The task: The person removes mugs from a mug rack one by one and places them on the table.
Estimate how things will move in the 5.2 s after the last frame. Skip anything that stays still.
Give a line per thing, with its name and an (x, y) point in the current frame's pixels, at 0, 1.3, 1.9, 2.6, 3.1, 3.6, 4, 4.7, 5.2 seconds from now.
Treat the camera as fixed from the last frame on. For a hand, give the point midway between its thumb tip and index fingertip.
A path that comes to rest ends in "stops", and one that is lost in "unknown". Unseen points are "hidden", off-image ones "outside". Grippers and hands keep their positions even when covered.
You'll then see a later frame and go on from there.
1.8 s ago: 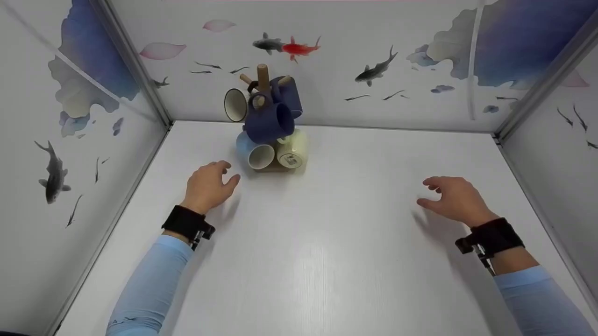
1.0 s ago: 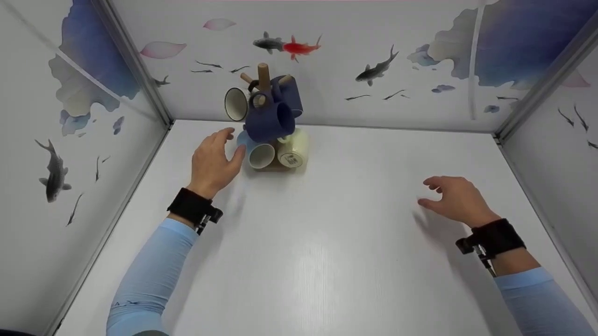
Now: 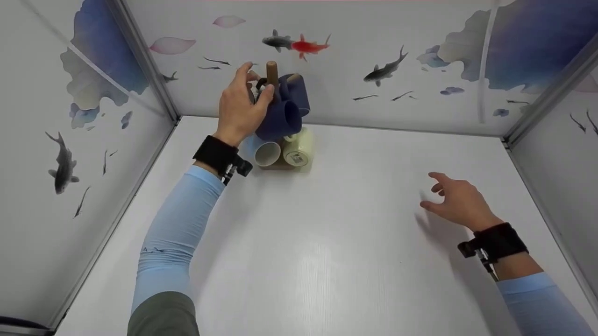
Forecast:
wooden mug rack: (276, 117) (276, 117) (276, 116) (279, 116) (294, 120) (314, 124) (321, 125) (330, 131) (332, 134)
dark blue mug: (279, 119) (279, 119) (279, 119) (282, 119) (297, 122) (318, 129) (326, 131) (353, 130) (359, 131)
light blue mug: (262, 149) (262, 149) (262, 149) (268, 151) (281, 154) (299, 161) (306, 162) (329, 171) (341, 174)
left hand: (267, 77) (283, 72) (283, 73) (286, 73) (302, 77) (324, 83) (332, 84) (344, 91) (347, 92)
right hand: (428, 191) (405, 189) (381, 182) (373, 173) (375, 176) (365, 170) (351, 154) (364, 140) (368, 130)

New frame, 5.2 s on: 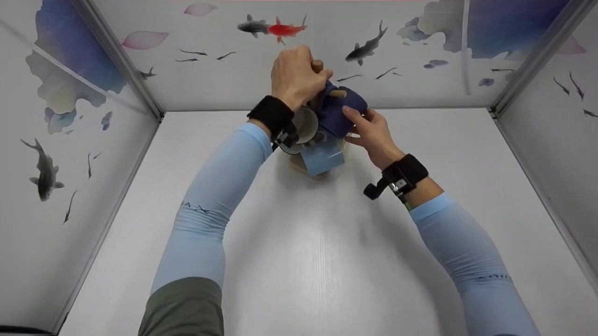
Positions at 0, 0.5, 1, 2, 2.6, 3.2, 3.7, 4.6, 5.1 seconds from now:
dark blue mug: (341, 112) (339, 114) (339, 114) (349, 114) (354, 117) (348, 135) (336, 150) (319, 170) (308, 185)
right hand: (351, 111) (350, 105) (348, 105) (357, 104) (363, 105) (353, 123) (341, 139) (320, 165) (310, 181)

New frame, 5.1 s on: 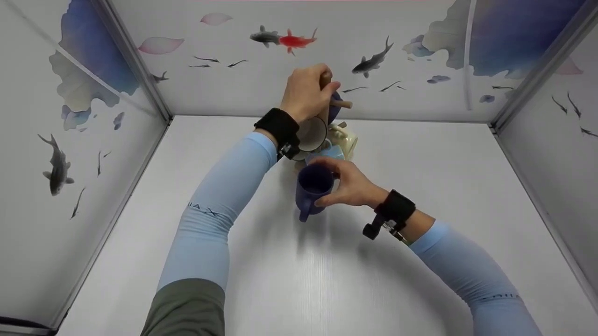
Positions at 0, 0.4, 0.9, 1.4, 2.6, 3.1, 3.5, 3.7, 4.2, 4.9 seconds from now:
dark blue mug: (313, 189) (303, 199) (297, 204) (293, 208) stops
right hand: (316, 186) (305, 197) (300, 201) (295, 206) (292, 204) (297, 191) (303, 188) (305, 186) (318, 179) (349, 164)

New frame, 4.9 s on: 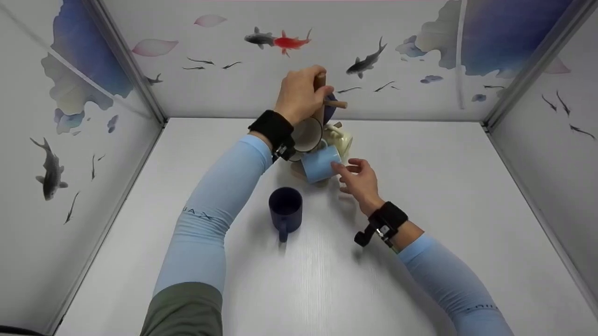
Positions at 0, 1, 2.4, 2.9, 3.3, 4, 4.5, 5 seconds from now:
light blue mug: (320, 164) (319, 165) (325, 166) (330, 167) (336, 169) (338, 174) (333, 186) (330, 195)
right hand: (345, 164) (333, 162) (338, 160) (339, 159) (343, 160) (342, 166) (337, 177) (332, 188)

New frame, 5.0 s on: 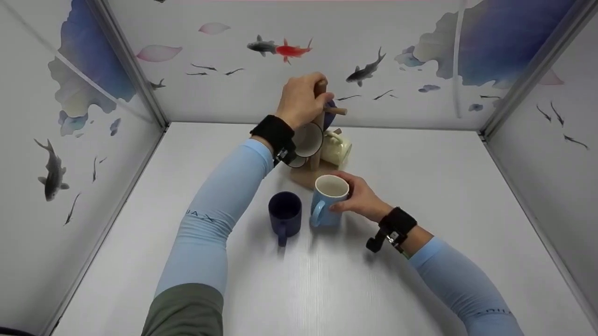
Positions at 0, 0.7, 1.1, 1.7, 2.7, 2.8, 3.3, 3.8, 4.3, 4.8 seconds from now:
light blue mug: (329, 200) (325, 208) (322, 211) stops
ribbed white mug with dark rim: (306, 139) (306, 139) (306, 139) (306, 139) (306, 139) (306, 139) (306, 139) (308, 137) (313, 138) (319, 136)
right hand: (331, 193) (327, 202) (325, 208) (324, 214) (332, 182) (333, 178) (341, 167) stops

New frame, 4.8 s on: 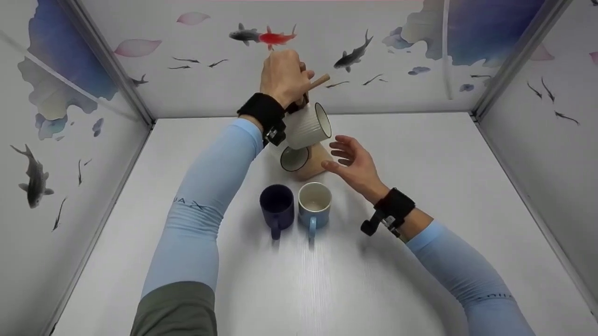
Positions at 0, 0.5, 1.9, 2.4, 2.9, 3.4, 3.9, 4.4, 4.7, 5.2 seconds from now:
ribbed white mug with dark rim: (307, 126) (314, 124) (317, 127) (328, 112) stops
right hand: (333, 152) (339, 147) (338, 152) (341, 150) (341, 150) (344, 146) (351, 118) (348, 102) (340, 103) (329, 106)

